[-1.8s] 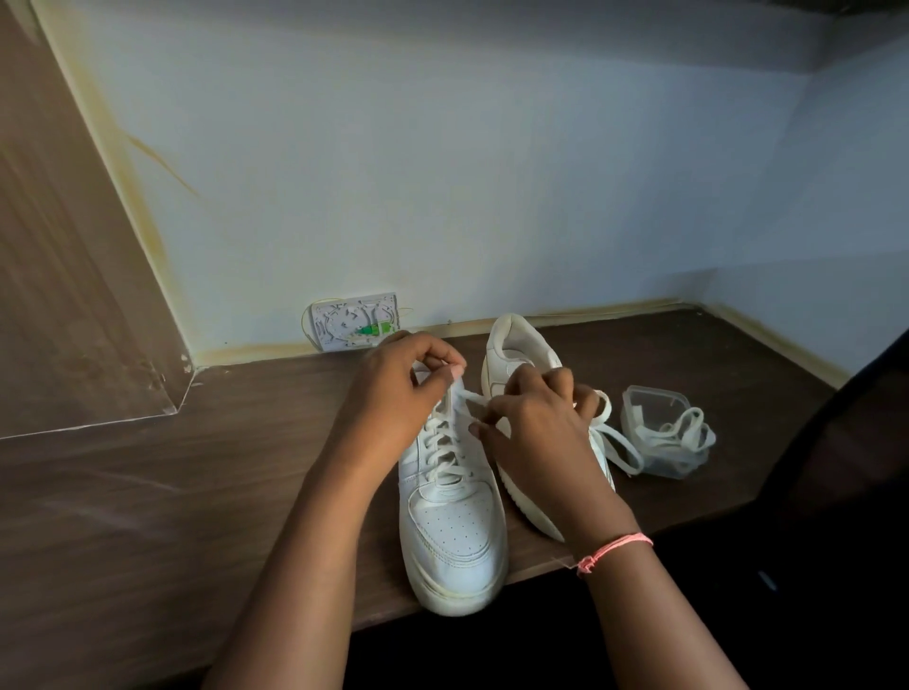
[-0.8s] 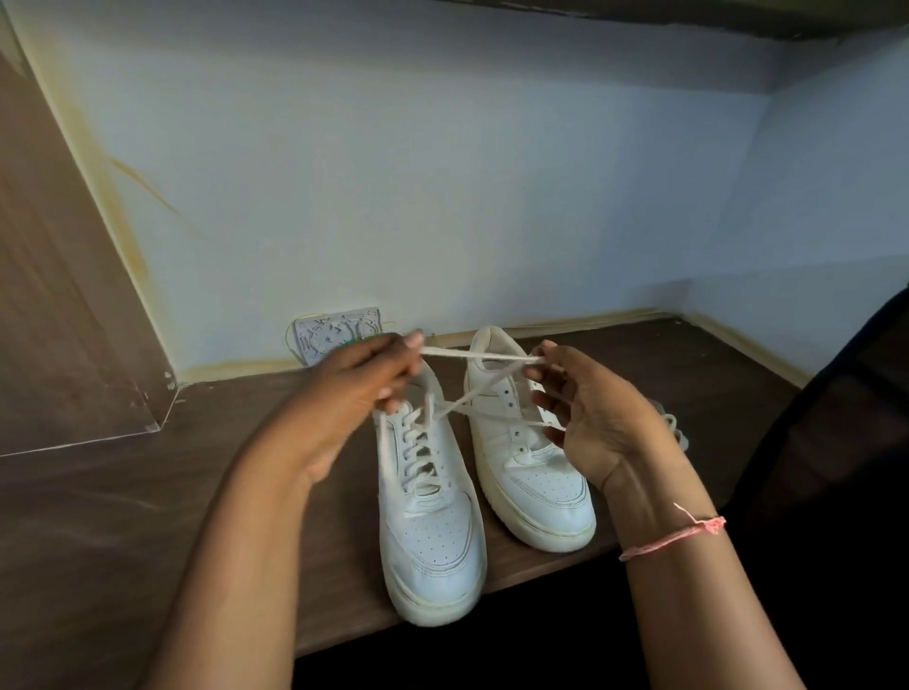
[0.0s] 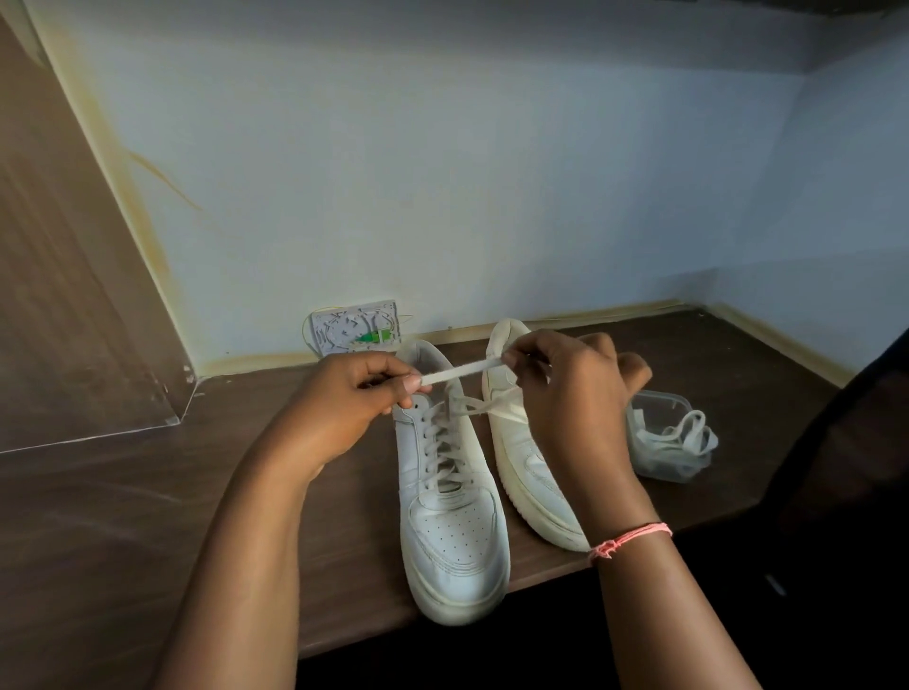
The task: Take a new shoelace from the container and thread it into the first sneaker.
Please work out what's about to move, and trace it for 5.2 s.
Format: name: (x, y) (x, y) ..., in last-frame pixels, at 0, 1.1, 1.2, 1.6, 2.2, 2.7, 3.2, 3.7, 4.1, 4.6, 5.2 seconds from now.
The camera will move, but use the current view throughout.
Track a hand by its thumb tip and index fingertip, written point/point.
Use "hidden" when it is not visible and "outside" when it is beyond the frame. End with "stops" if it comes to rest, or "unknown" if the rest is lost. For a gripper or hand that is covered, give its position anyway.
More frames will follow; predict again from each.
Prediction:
white shoelace: (457, 405) (453, 424) (452, 425) (444, 436) (436, 425) (437, 427) (438, 429) (442, 429) (437, 434) (424, 416) (425, 419)
left hand: (417, 377)/(432, 380) (436, 359)/(446, 330) (442, 360)/(448, 330) (407, 405)/(426, 389) (406, 409)/(413, 389) (401, 410)/(407, 390) (405, 409)/(410, 387) (415, 419)/(412, 386) (422, 414)/(404, 402) (213, 416)/(215, 420) (331, 379)/(336, 393)
right hand: (511, 344)/(508, 350) (444, 367)/(451, 357) (448, 366)/(454, 361) (447, 413)/(447, 403) (429, 392)/(426, 393) (432, 397)/(417, 393) (432, 402)/(422, 393) (432, 406)/(433, 403) (438, 394)/(464, 350) (402, 484)/(508, 398) (403, 486)/(508, 394)

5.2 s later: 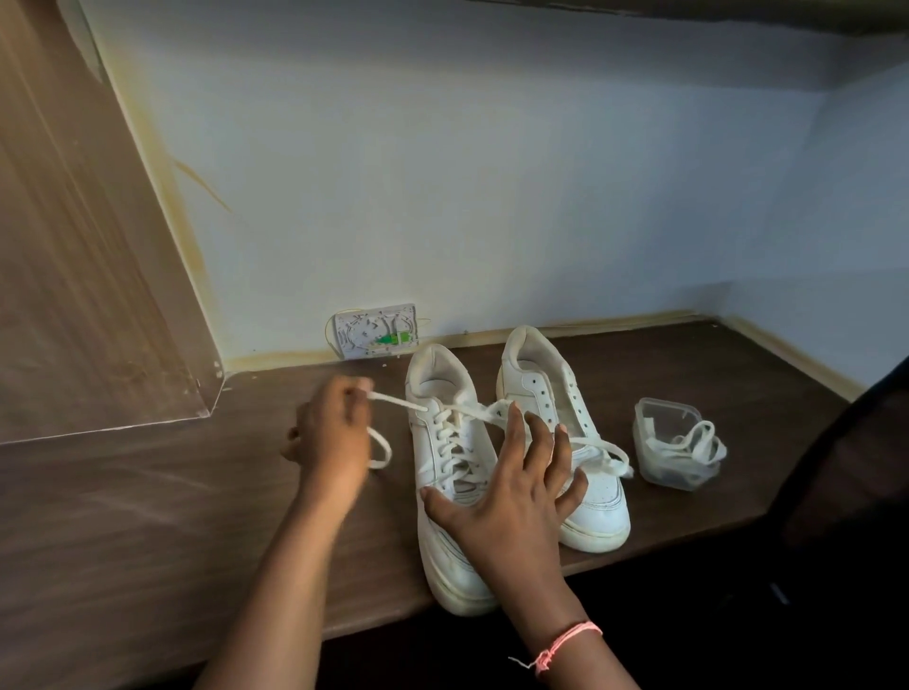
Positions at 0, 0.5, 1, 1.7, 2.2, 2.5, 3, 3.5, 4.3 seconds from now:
white shoelace: (443, 420) (447, 424) (446, 421) (450, 426) (448, 415) (441, 418) (437, 393) (456, 411) (458, 421)
left hand: (356, 378)/(359, 392) (437, 399)/(420, 412) (378, 392)/(386, 409) (409, 406)/(415, 442) (388, 342)/(405, 327) (415, 328)/(448, 307) (381, 342)/(372, 384) (477, 400)/(476, 373) (464, 394)/(458, 392)
right hand: (423, 482)/(525, 399) (423, 478)/(515, 396) (424, 477)/(507, 388) (555, 414)/(556, 427) (513, 358)/(503, 337) (407, 375)/(406, 389) (509, 373)/(490, 375) (480, 379)/(473, 386) (479, 414)/(460, 411)

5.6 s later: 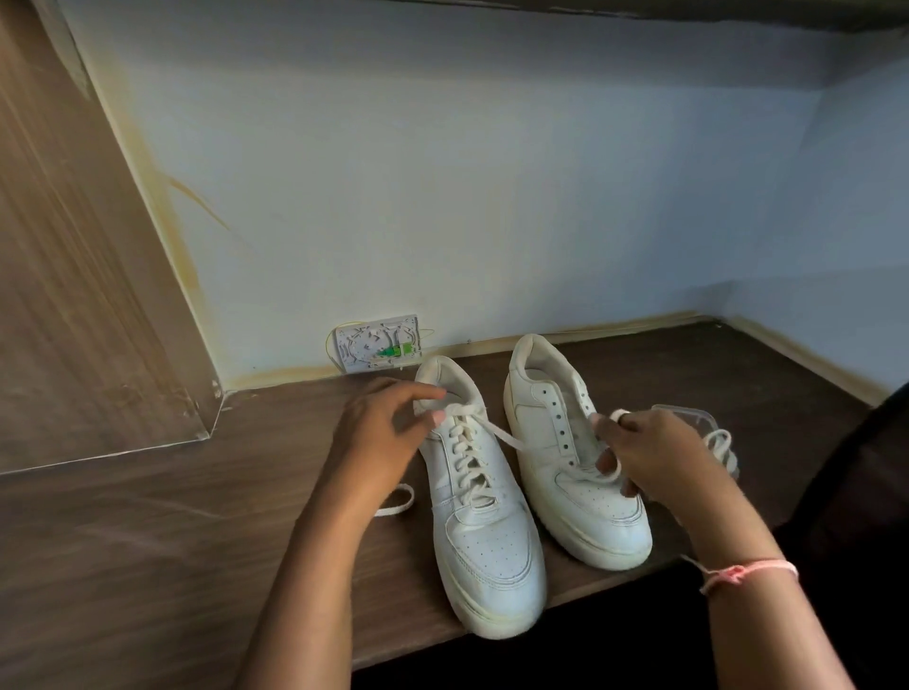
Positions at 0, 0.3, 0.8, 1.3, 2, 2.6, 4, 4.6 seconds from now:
white shoelace: (464, 430) (462, 428) (458, 426) (459, 428) (459, 435) (454, 432) (451, 391) (446, 399)
left hand: (443, 412)/(449, 395) (448, 422)/(454, 404) (413, 414)/(419, 414) (446, 413)/(447, 409) (422, 410)/(428, 423) (404, 393)/(426, 397) (405, 379)/(409, 383) (426, 387)/(432, 355)
right hand: (595, 418)/(605, 464) (487, 419)/(498, 402) (520, 418)/(520, 420) (480, 423)/(478, 427) (504, 421)/(495, 426) (519, 399)/(514, 383) (488, 391)/(480, 382) (452, 385)/(444, 371)

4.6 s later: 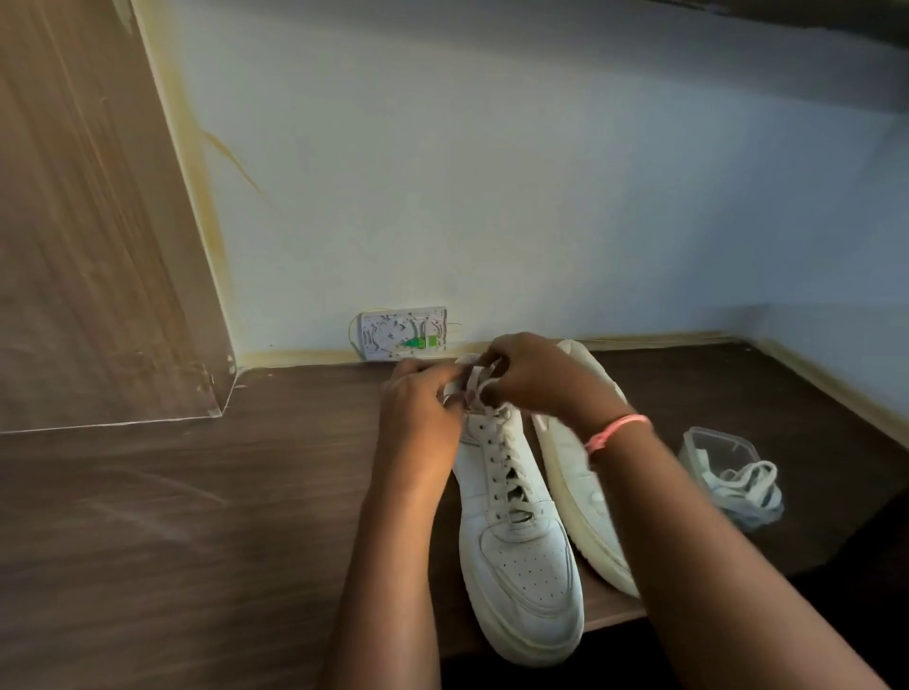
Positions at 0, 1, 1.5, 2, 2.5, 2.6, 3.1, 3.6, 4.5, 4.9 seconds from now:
white shoelace: (483, 401) (488, 427) (486, 411) (492, 403) (500, 407) (500, 397) (497, 401) (494, 410) (518, 483) (518, 483)
left hand: (464, 387)/(473, 353) (451, 400)/(456, 368) (457, 392)/(464, 346) (477, 388)/(485, 390) (470, 399)/(499, 394) (471, 398)/(497, 382) (471, 396)/(479, 353) (485, 406)/(488, 395) (557, 388)/(548, 369) (777, 533)/(771, 497)
right hand: (490, 387)/(481, 372) (544, 374)/(525, 348) (510, 409)/(513, 335) (506, 396)/(498, 360) (511, 396)/(521, 340) (510, 396)/(522, 338) (512, 397)/(521, 329) (503, 396)/(492, 354) (663, 392)/(658, 367) (744, 472)/(723, 453)

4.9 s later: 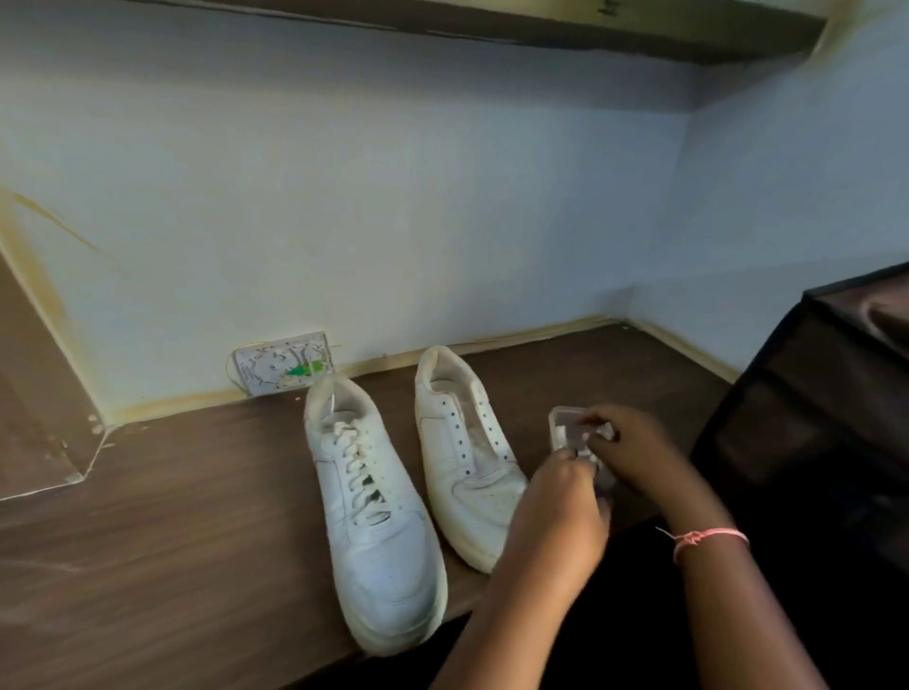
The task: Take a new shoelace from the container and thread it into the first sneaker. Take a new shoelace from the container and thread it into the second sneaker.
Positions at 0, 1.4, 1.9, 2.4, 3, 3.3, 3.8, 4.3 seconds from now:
white shoelace: (589, 452) (590, 311) (410, 112) (378, 50) (340, 244) (199, 431) (334, 494) (306, 500)
left hand: (603, 489)/(602, 458) (606, 269)/(606, 285) (400, 93)/(386, 114) outside outside (155, 19)/(235, 11) (399, 381)/(405, 346) (427, 425)/(444, 407)
right hand: (591, 440)/(576, 426) (688, 164)/(629, 119) outside outside (324, 161)/(297, 150) (316, 153)/(315, 129) (409, 374)/(404, 375) (497, 433)/(488, 425)

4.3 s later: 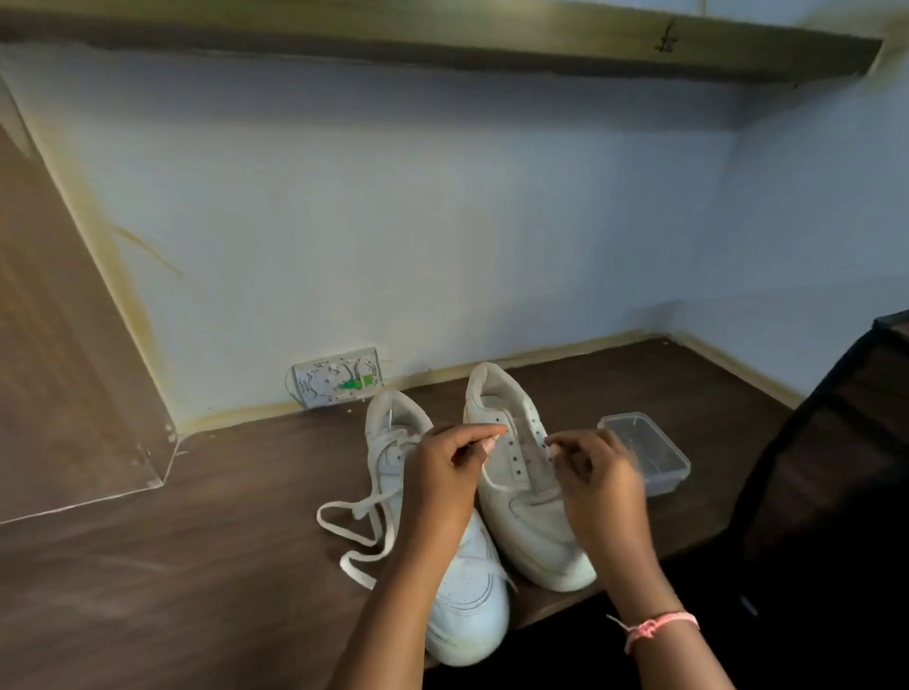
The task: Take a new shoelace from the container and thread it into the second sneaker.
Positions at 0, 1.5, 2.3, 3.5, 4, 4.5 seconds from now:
left hand: (486, 441)/(504, 425) (517, 489)/(511, 475) (518, 484)/(519, 485) (506, 482)/(510, 475) (512, 472)/(533, 453) (541, 459)/(543, 464)
right hand: (554, 450)/(545, 443) (535, 479)/(526, 465) (540, 476)/(525, 461) (532, 482)/(521, 468) (540, 469)/(533, 465) (553, 450)/(556, 435)

